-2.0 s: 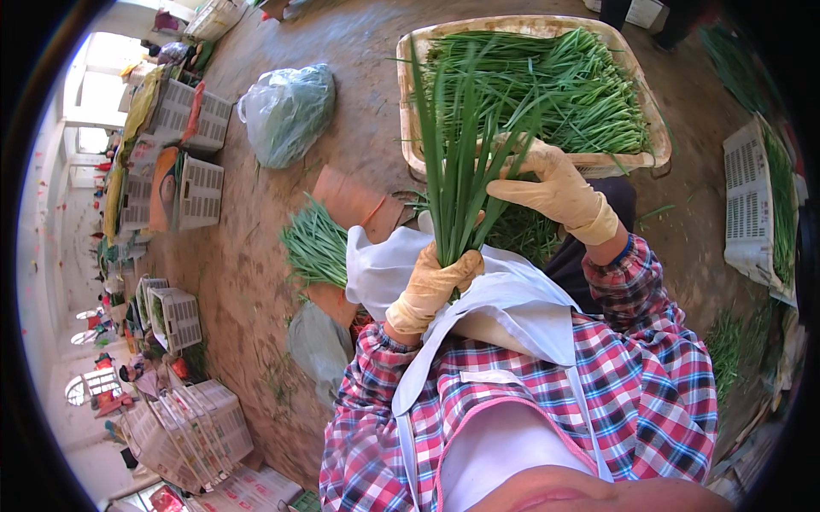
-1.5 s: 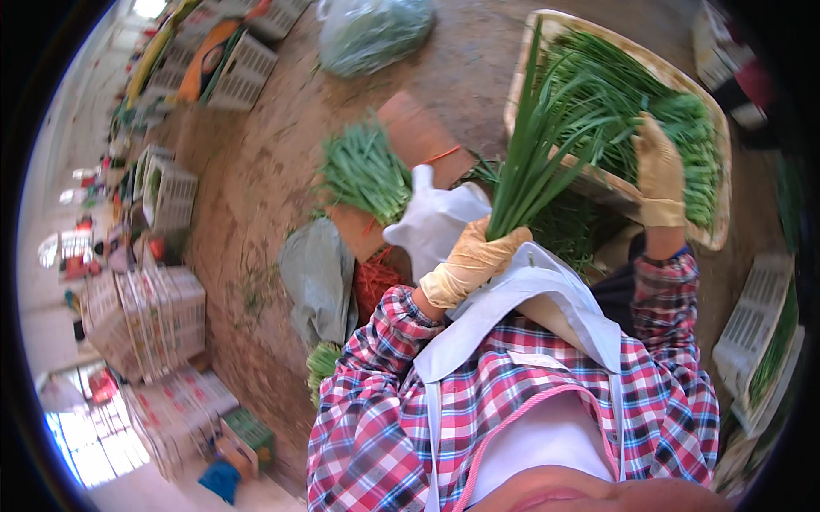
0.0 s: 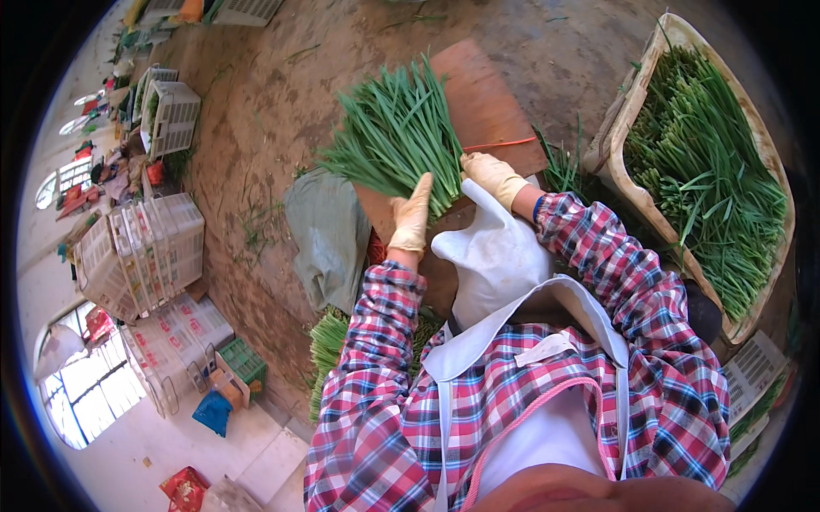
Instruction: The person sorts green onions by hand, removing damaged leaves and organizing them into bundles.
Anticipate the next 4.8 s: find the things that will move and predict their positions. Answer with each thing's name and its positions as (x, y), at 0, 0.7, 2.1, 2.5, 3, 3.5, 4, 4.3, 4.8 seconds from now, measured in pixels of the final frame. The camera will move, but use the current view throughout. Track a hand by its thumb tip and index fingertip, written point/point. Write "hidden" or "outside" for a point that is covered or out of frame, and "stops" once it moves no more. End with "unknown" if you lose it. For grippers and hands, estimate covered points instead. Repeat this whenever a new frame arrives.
red tie strip: (500, 143) hidden (402, 196) (399, 196) (402, 188) (407, 184) (406, 182) (411, 187) (464, 145)
left hand: (431, 176)/(400, 188) (391, 213)/(391, 205) (402, 199)/(392, 198) (400, 194)/(387, 202) (404, 186)/(388, 194) (410, 185)/(394, 192) (415, 184)/(397, 185) (428, 188)/(394, 182) (381, 209)/(356, 203)
right hand: (462, 175)/(469, 170) (491, 133)/(490, 133) (409, 200)/(415, 192) (412, 197)/(415, 191) (416, 189)/(420, 183) (415, 186)/(419, 176) (414, 180)/(415, 174) (411, 179)/(413, 177) (459, 122)/(461, 118)

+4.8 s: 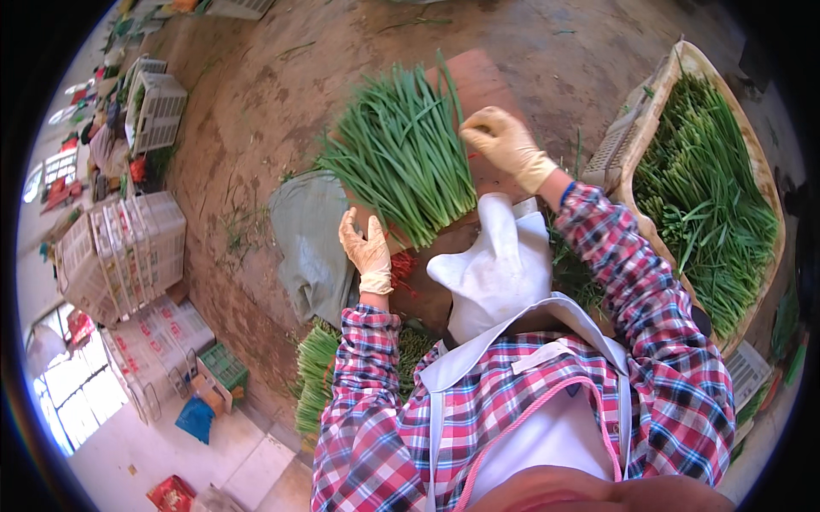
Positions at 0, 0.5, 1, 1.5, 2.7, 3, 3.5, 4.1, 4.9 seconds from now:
large bundle of green onions: (404, 156) (404, 156) (404, 156) (399, 149) (401, 146) (401, 144) (403, 142) (410, 132) (444, 142)
red tie strip: (469, 156) (445, 169) (420, 184) (394, 199) (401, 193) (402, 194) (406, 174) (428, 176) (459, 181)
left hand: (377, 217)/(351, 210) (384, 236)/(381, 231) (387, 228)/(385, 225) (398, 202)/(390, 202) (406, 197)/(395, 196) (408, 197)/(396, 196) (433, 197)/(391, 185) (419, 201)/(375, 169) (453, 194)/(445, 165)
right hand: (465, 133)/(467, 129) (490, 165)/(482, 152) (499, 151)/(501, 149) (409, 194)/(413, 187) (415, 190)/(421, 185) (414, 192)/(419, 186) (408, 185)/(413, 180) (379, 203)/(375, 194) (451, 162)/(454, 160)

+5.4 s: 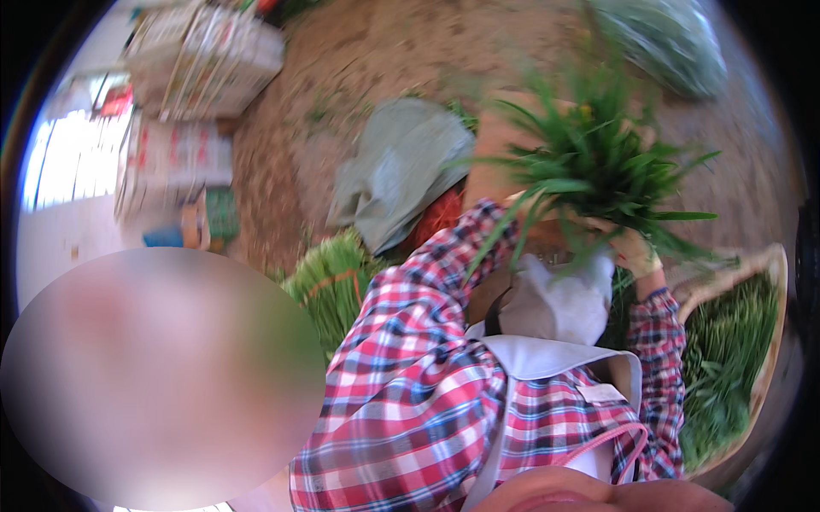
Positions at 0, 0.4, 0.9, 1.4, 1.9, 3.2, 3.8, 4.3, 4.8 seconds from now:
large bundle of green onions: (592, 166) (600, 185) (579, 165) (574, 163) (498, 138) (315, 370) (329, 356) hidden hidden
red tie strip: (572, 210) (575, 223) (576, 218) (576, 211) (533, 145) (338, 399) hidden hidden hidden
left hand: (577, 226)/(590, 187) (573, 233)/(567, 188) (564, 211)/(542, 169) (561, 213)/(532, 174) (534, 149)/(544, 145) (331, 398)/(304, 397) (345, 370)/(331, 372) (412, 237)/(411, 235) (423, 255)/(421, 251)
right hand: (592, 219)/(581, 200) (586, 236)/(583, 240) (563, 182)/(562, 198) (623, 248)/(609, 243) (646, 298)/(641, 291) (645, 330)/(642, 328) (636, 345)/(633, 343) (608, 372)/(607, 368) (582, 412)/(584, 408)

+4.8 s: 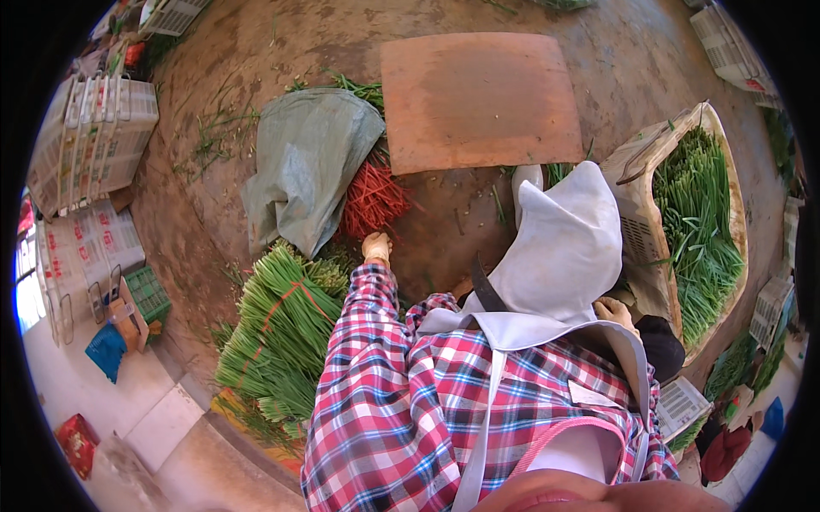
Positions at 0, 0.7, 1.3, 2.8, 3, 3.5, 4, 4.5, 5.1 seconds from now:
red tie strip: hidden hidden (559, 133) (582, 129) stops
single green onion stalk: hidden hidden hidden (776, 391) (775, 377) (712, 77) (495, 104) (573, 126) (573, 126)
handful of uneven green onions: hidden hidden hidden hidden hidden hidden (678, 245) (650, 222) (737, 270)
left hand: (384, 231)/(381, 230) (441, 213)/(438, 199) (511, 134)/(513, 130) (735, 323)/(743, 319) (738, 290)/(741, 288) (602, 52)/(608, 43) (457, 131)/(465, 127) (534, 134)/(541, 130) (624, 131)/(629, 117)
right hand: (598, 302)/(595, 302) (591, 333)/(588, 331) (582, 323)/(577, 317) (720, 325)/(722, 312) (709, 314)/(714, 299) (634, 318)/(641, 300) (678, 281)/(694, 254) (654, 238)/(656, 213) (727, 256)/(734, 253)

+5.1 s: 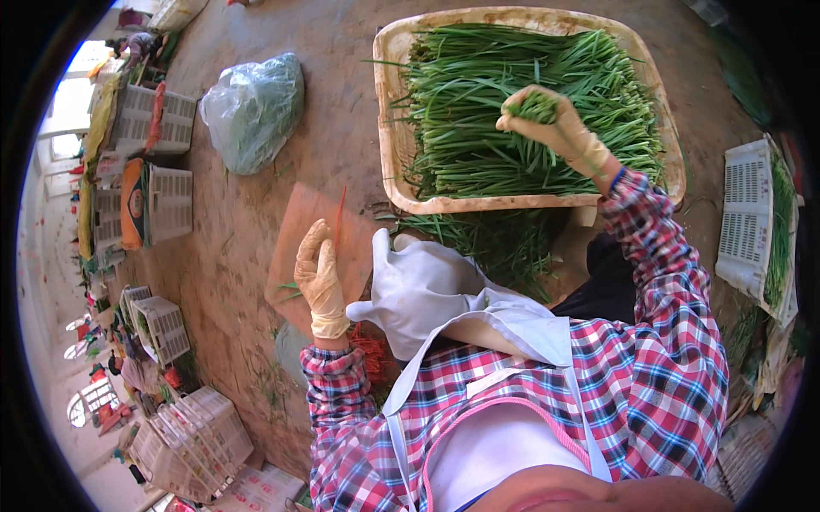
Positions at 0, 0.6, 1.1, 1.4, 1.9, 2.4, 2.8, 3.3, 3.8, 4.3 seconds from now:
handful of uneven green onions: (533, 115) (464, 238) (461, 249) (467, 259) (456, 260) (429, 259) (440, 266) (405, 236) (445, 245) (456, 252)
small bunch of green onions: hidden hidden hidden hidden (625, 194) (649, 223) (643, 228) (592, 221) (582, 233) (629, 235)
left hand: (331, 240)/(325, 224) (503, 284)/(499, 270) (489, 287)/(497, 268) (481, 277)/(479, 242) (479, 295)/(492, 247) (475, 283)/(474, 241) (483, 287)/(483, 262) (452, 254)/(447, 205) (503, 278)/(494, 218) (481, 283)/(481, 223)
right hand: (510, 126)/(510, 112) (516, 225)/(514, 144) (584, 211)/(592, 196) (535, 271)/(534, 252) (594, 205)/(579, 185) (725, 145)/(703, 140) (631, 171)/(624, 160) (635, 132)/(596, 147) (600, 142)/(570, 157) (577, 236)/(587, 221)

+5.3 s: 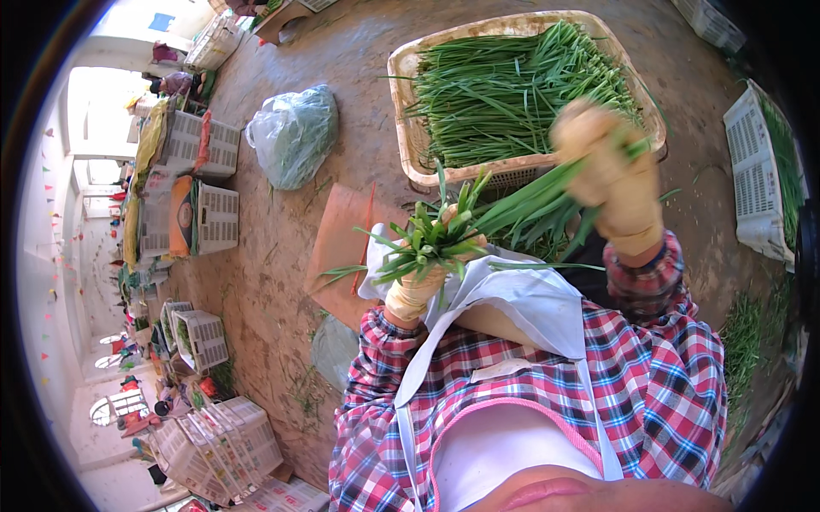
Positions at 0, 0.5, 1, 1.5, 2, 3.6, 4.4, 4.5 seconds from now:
handful of uneven green onions: (436, 238) (414, 234) (403, 224) (423, 224) (415, 222) (433, 213) (448, 202) (466, 206)
small bunch of green onions: (557, 195) (573, 192) (535, 192) (513, 181) (536, 197) (584, 182) (668, 177) (672, 180)
left hand: (424, 248)/(459, 215) (432, 264)/(457, 216) (421, 255)/(435, 197) (433, 254)/(461, 209) (433, 254)/(454, 201) (441, 231)/(429, 206) (428, 208)/(421, 186) (445, 206)/(441, 186)
right hand: (585, 149)/(573, 142) (616, 104)/(591, 111) (566, 89)/(539, 117) (475, 167)/(461, 160) (502, 124)/(481, 139) (682, 138)/(665, 144) (759, 144)/(736, 157) (767, 146)/(746, 159)

